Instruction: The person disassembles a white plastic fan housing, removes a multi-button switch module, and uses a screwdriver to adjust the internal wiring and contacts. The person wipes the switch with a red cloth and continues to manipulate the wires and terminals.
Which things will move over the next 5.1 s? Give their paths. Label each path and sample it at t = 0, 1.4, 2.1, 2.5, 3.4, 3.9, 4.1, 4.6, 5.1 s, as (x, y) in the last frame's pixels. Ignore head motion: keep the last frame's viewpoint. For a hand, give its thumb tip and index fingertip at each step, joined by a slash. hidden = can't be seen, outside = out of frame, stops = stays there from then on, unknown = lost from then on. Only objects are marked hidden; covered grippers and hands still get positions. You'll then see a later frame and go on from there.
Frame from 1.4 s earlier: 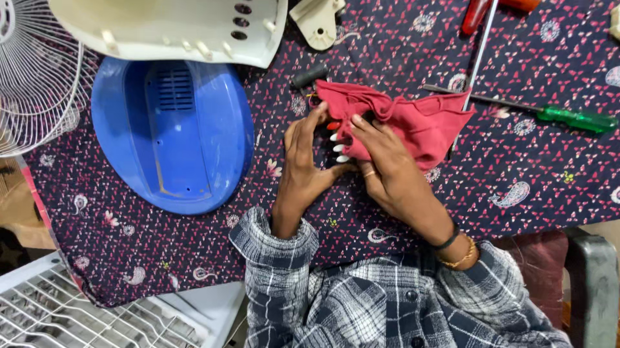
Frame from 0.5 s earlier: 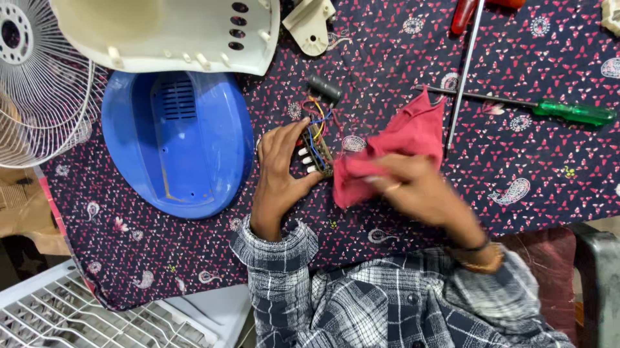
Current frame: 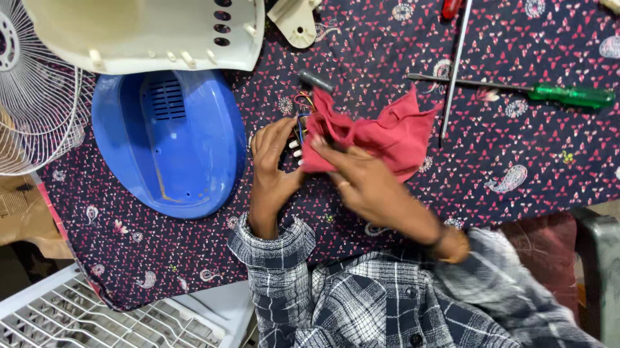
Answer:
red cloth: (378, 135) (533, 136) (523, 125) (492, 134) (467, 106) (454, 147) (499, 132) (516, 114) (516, 114)
multi-button switch module with wires: (299, 143) (317, 146) (333, 133) (372, 150) (369, 146) (362, 141) (336, 136) (355, 140) (381, 146)
left hand: (312, 163)/(296, 119) (327, 153)/(312, 128) (329, 141)/(324, 115) (383, 159)/(378, 127) (367, 152)/(344, 106) (361, 147)/(342, 104) (334, 146)/(327, 115) (349, 147)/(344, 131) (371, 158)/(372, 136)
right hand: (333, 174)/(317, 144) (592, 145)/(593, 104) (538, 147)/(548, 132) (503, 148)/(508, 133) (434, 156)/(427, 134) (456, 166)/(450, 154) (524, 132)/(544, 107) (393, 167)/(413, 121) (400, 166)/(407, 140)

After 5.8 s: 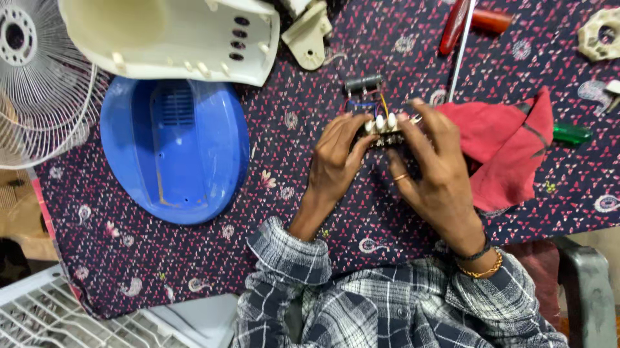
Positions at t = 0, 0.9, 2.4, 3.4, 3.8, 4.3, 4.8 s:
multi-button switch module with wires: (389, 130) (385, 129) (385, 130) (384, 121) (385, 132) (379, 134) (377, 133)
left hand: (373, 135)/(368, 115) (361, 141)/(388, 117) (367, 140)/(359, 101) (368, 145)/(356, 97) (368, 147)/(358, 98) (375, 145)/(356, 95) (357, 138)/(356, 113)
right hand: (392, 155)/(401, 117) (392, 150)/(402, 119) (401, 167)/(392, 122) (409, 163)/(384, 127) (396, 160)/(382, 142) (399, 116)/(410, 109) (385, 169)/(379, 104)

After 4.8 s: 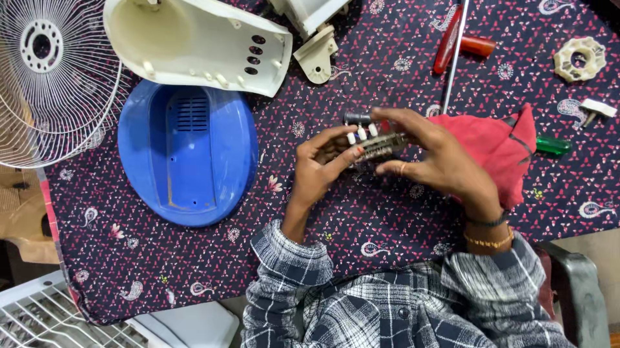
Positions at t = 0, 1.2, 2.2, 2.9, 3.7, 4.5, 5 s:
multi-button switch module with wires: (376, 143) (373, 157) (387, 155) (386, 159) (380, 154) (383, 159) (383, 159)
left hand: (359, 148)/(357, 127) (367, 173)/(356, 138) (375, 173)/(355, 123) (365, 173)/(355, 121) stops
right hand: (384, 175)/(378, 117) (387, 171)/(385, 127) (382, 171)/(391, 132) (383, 174)/(395, 136) (386, 167)/(403, 125) (382, 174)/(387, 136) (385, 174)/(385, 137)

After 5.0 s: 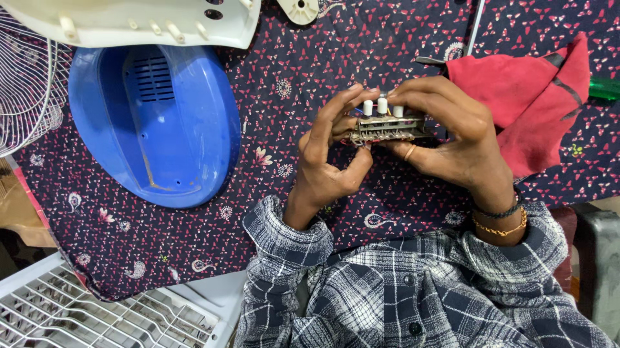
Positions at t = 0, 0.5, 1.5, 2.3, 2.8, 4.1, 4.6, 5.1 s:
multi-button switch module with wires: (389, 126) (394, 130) (391, 134) (384, 130) (389, 116) (384, 122) (380, 126) (376, 123)
left hand: (363, 145)/(352, 90) (370, 147)/(355, 90) (373, 151)/(370, 115) (368, 145)/(368, 110) (366, 138)/(350, 95) (367, 141)/(338, 84) (373, 143)/(351, 87) (358, 135)/(366, 94)
right hand: (392, 143)/(393, 96) (397, 148)/(394, 102) (395, 150)/(392, 109) (396, 147)/(388, 105) (393, 133)/(432, 57) (398, 127)/(412, 85) (399, 132)/(407, 92) (396, 137)/(394, 92)

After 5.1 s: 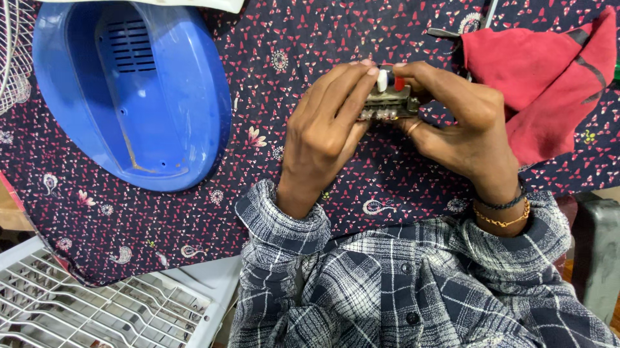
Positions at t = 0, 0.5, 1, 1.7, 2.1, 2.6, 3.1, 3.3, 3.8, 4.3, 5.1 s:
multi-button switch module with wires: (383, 102) (377, 107) (382, 107) (397, 119) (393, 125) (393, 128) (392, 126) (393, 126) (395, 129) (394, 121) (392, 123)
left hand: (361, 115)/(374, 68) (358, 112)/(369, 74) (374, 123)/(374, 66) (383, 139)/(382, 88) (386, 150)/(383, 95) (374, 149)/(381, 94) (378, 146)/(384, 97) (382, 148)/(384, 96) (374, 148)/(385, 99) (380, 138)/(385, 89) (369, 141)/(383, 94)
right hand: (403, 119)/(404, 68) (386, 122)/(388, 74) (396, 125)/(413, 71) (395, 135)/(409, 83) (392, 141)/(407, 97) (385, 139)/(401, 97) (385, 131)/(402, 94) (388, 130)/(407, 93) (386, 134)/(404, 95) (392, 131)/(403, 88) (385, 134)/(401, 89)

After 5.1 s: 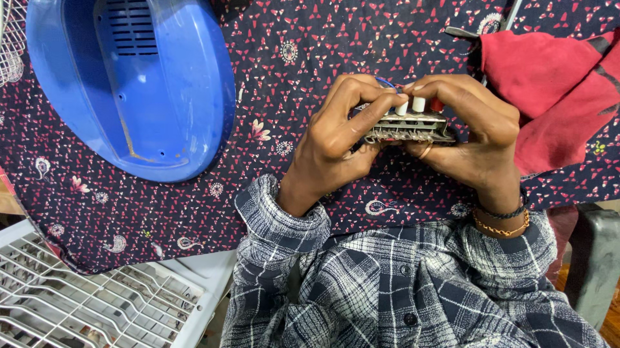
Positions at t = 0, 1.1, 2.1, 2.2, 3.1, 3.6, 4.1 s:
left hand: (380, 140)/(402, 93) (380, 140)/(400, 96) (372, 140)/(402, 101) (372, 140)/(401, 101) (370, 141)/(402, 102) (403, 140)/(383, 57) (389, 151)/(395, 79)
right hand: (398, 134)/(419, 89) (397, 132)/(423, 94) (394, 142)/(423, 102) (394, 143)/(421, 103) (396, 142)/(421, 104) (407, 142)/(463, 44) (439, 140)/(431, 92)

